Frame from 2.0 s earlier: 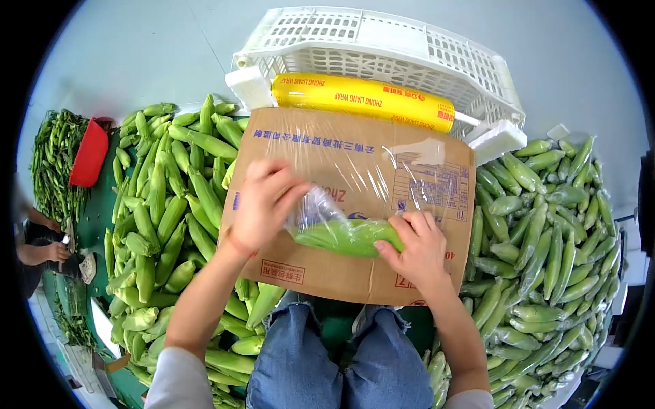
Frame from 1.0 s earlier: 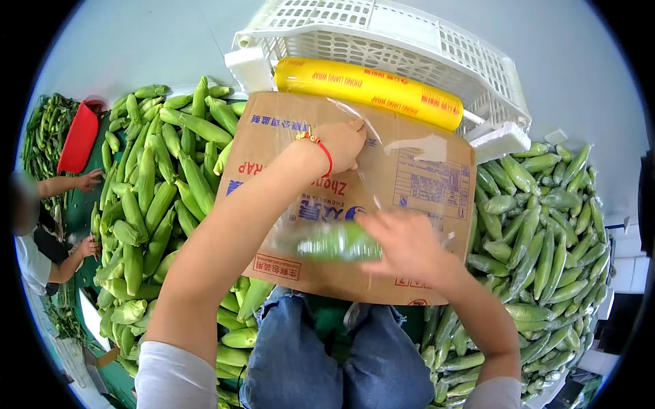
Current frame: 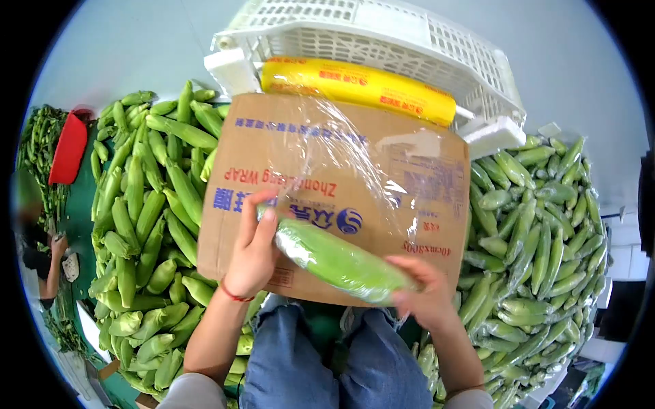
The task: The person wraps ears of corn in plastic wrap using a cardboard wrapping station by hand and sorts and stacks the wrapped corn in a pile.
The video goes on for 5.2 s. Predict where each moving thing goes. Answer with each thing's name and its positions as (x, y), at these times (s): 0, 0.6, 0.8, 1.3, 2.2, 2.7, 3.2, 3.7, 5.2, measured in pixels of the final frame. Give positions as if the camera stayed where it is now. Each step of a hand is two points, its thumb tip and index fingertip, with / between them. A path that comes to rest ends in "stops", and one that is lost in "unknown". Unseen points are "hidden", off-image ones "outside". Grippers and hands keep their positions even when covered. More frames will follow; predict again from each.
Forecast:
ear of corn in green husk: (336, 260) (464, 243) (494, 221) hidden hidden hidden hidden hidden hidden
ear of corn in green husk: hidden hidden hidden hidden (137, 297) (374, 255) (339, 230) (342, 235) (400, 302)
left hand: (270, 210)/(281, 199) (389, 297)/(412, 252) (390, 291)/(425, 270) (274, 174)/(277, 166) (139, 312)/(140, 301) (337, 274)/(361, 247) (284, 190)/(286, 187) (338, 214)/(326, 160) (327, 270)/(350, 285)
right hand: (394, 288)/(389, 260) (430, 258)/(437, 221) (494, 223)/(485, 219) (417, 220)/(418, 213) (428, 281)/(426, 279) (442, 284)/(442, 275) (374, 230)/(386, 217) (356, 246)/(368, 218) (512, 275)/(510, 256)

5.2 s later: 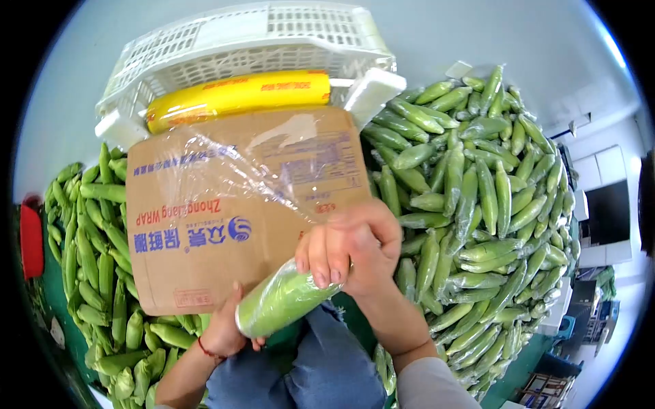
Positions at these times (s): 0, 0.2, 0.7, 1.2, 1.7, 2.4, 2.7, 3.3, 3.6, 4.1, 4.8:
ear of corn in green husk: (289, 294) (320, 237) (431, 138) hidden hidden hidden hidden hidden hidden hidden hidden
ear of corn in green husk: hidden hidden hidden (76, 319) (85, 318) (205, 267) (192, 253) (199, 281) (177, 217) (232, 279) (228, 283)
left hand: (226, 280)/(261, 288) (289, 298)/(279, 241) (226, 252)/(223, 222) (170, 322)/(170, 319) (94, 308)/(94, 317) (223, 283)/(231, 251) (196, 288)/(186, 270) (240, 288)/(212, 245) (220, 181)/(210, 138) (234, 237)/(224, 202) (213, 276)/(238, 297)
right hand: (354, 242)/(336, 221) (391, 168)/(389, 151) (426, 148)/(432, 138) (342, 259)/(342, 260) (332, 274)/(336, 273) (330, 283)/(330, 266) (256, 246)/(263, 218) (238, 254)/(259, 238) (229, 220)/(222, 189) (296, 284)/(288, 281) (309, 258)/(290, 248)

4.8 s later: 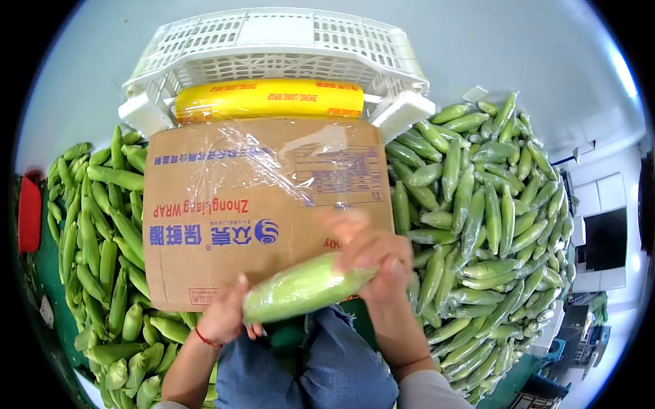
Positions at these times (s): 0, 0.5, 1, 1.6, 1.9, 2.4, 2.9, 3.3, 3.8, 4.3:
ear of corn in green husk: (307, 286) (431, 198) hidden hidden hidden hidden hidden hidden hidden hidden
ear of corn in green husk: (117, 302) (117, 302) (117, 302) (117, 302) (119, 291) (219, 270) (255, 247) (255, 241) (242, 218) (285, 332)
left hand: (238, 276)/(261, 298) (337, 281)/(353, 241) (202, 196)/(199, 175) (150, 313)/(142, 307) (123, 308)/(108, 304) (202, 307)/(185, 264) (240, 284)/(227, 257) (235, 208)/(229, 206) (238, 179)/(231, 138) (243, 186)/(235, 145)
right hand: (363, 264)/(343, 254) (415, 199)/(405, 197) (336, 209)/(335, 192) (353, 276)/(356, 277) (353, 275)/(354, 274) (348, 280)/(348, 276) (288, 247)/(299, 226) (284, 232)/(296, 218) (257, 245)/(255, 209) (307, 337)/(294, 296)

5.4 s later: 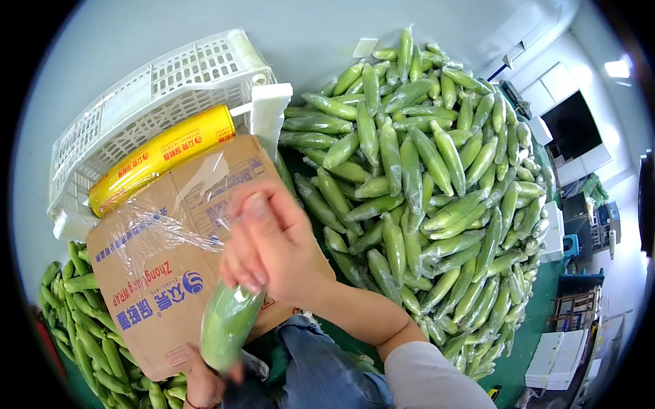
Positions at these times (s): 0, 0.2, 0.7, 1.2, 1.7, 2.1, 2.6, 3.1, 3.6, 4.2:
ear of corn in green husk: (231, 317) (257, 246) (354, 94) hidden hidden hidden hidden hidden hidden hidden
ear of corn in green husk: (133, 367) (133, 367) (133, 367) (133, 367) (138, 359) (101, 360) (170, 308) (193, 298) (160, 277) (160, 342)
left hand: (204, 346)/(215, 329) (243, 328)/(206, 280) (182, 325)/(155, 298) (144, 342)/(143, 341) (152, 357)/(144, 368) (130, 371)/(111, 358) (200, 336)/(183, 324) (191, 297)/(182, 288) (168, 246)/(154, 207) (146, 317)/(132, 273)
right hand: (255, 201)/(228, 190) (267, 223)/(266, 196) (350, 137)/(372, 116) (280, 257)/(277, 257) (287, 300)/(289, 299) (286, 310)/(286, 307) (211, 294)/(204, 270) (200, 276)/(209, 267) (185, 285)/(167, 257) (206, 315)/(208, 362)

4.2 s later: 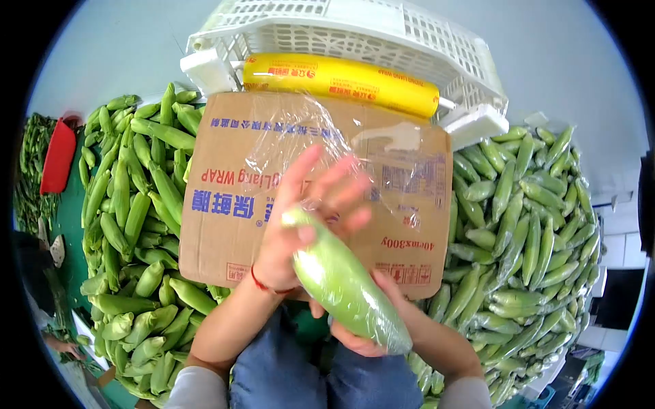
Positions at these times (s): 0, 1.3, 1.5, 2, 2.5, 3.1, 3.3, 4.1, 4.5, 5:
ear of corn in green husk: (346, 284) (557, 186) hidden hidden hidden hidden hidden hidden hidden hidden
ear of corn in green husk: (167, 193) (167, 193) (167, 193) (167, 193) (155, 205) (337, 243) (319, 226) (304, 212) (303, 290) (342, 271)
left hand: (318, 239)/(337, 181) (300, 253)/(314, 219) (267, 188)/(271, 163) (191, 279)/(189, 278) (154, 220)/(155, 208) (315, 258)/(328, 219) (262, 263)/(259, 242) (306, 170)/(300, 122) (307, 163)/(312, 129) (318, 200)/(331, 158)
right hand: (374, 271)/(321, 313) (545, 196)/(539, 189) (428, 215)/(434, 198) (410, 281)/(410, 280) (406, 280)/(406, 280) (392, 259)/(400, 238) (354, 234)/(367, 214) (315, 234)/(321, 199) (327, 304)/(332, 267) (372, 254)/(310, 292)

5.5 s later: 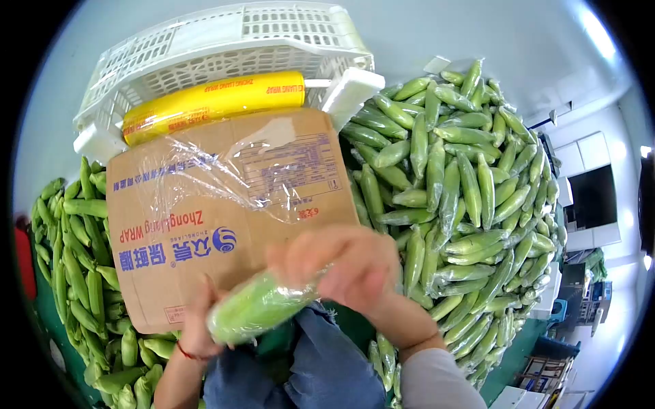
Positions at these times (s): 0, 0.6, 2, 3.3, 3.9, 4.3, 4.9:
ear of corn in green husk: (268, 301) (465, 142) hidden hidden hidden hidden hidden
ear of corn in green husk: (114, 285) (114, 285) (114, 285) (130, 285) (247, 277) (223, 264) (236, 287)
yellow roll of plastic wrap: (213, 104) (213, 104) (204, 107) stops
left hand: (195, 276)/(233, 287) (249, 297)/(247, 260) (130, 324)/(125, 324) (177, 311)/(159, 307) (224, 301)/(229, 274) (200, 315)/(177, 293) (231, 305)/(195, 260)
right hand: (358, 283)/(308, 269) (457, 147)/(463, 142) (319, 264)/(320, 265) (317, 288)/(318, 284) (320, 302)/(324, 299) (248, 261)/(252, 235) (226, 277)/(239, 251)

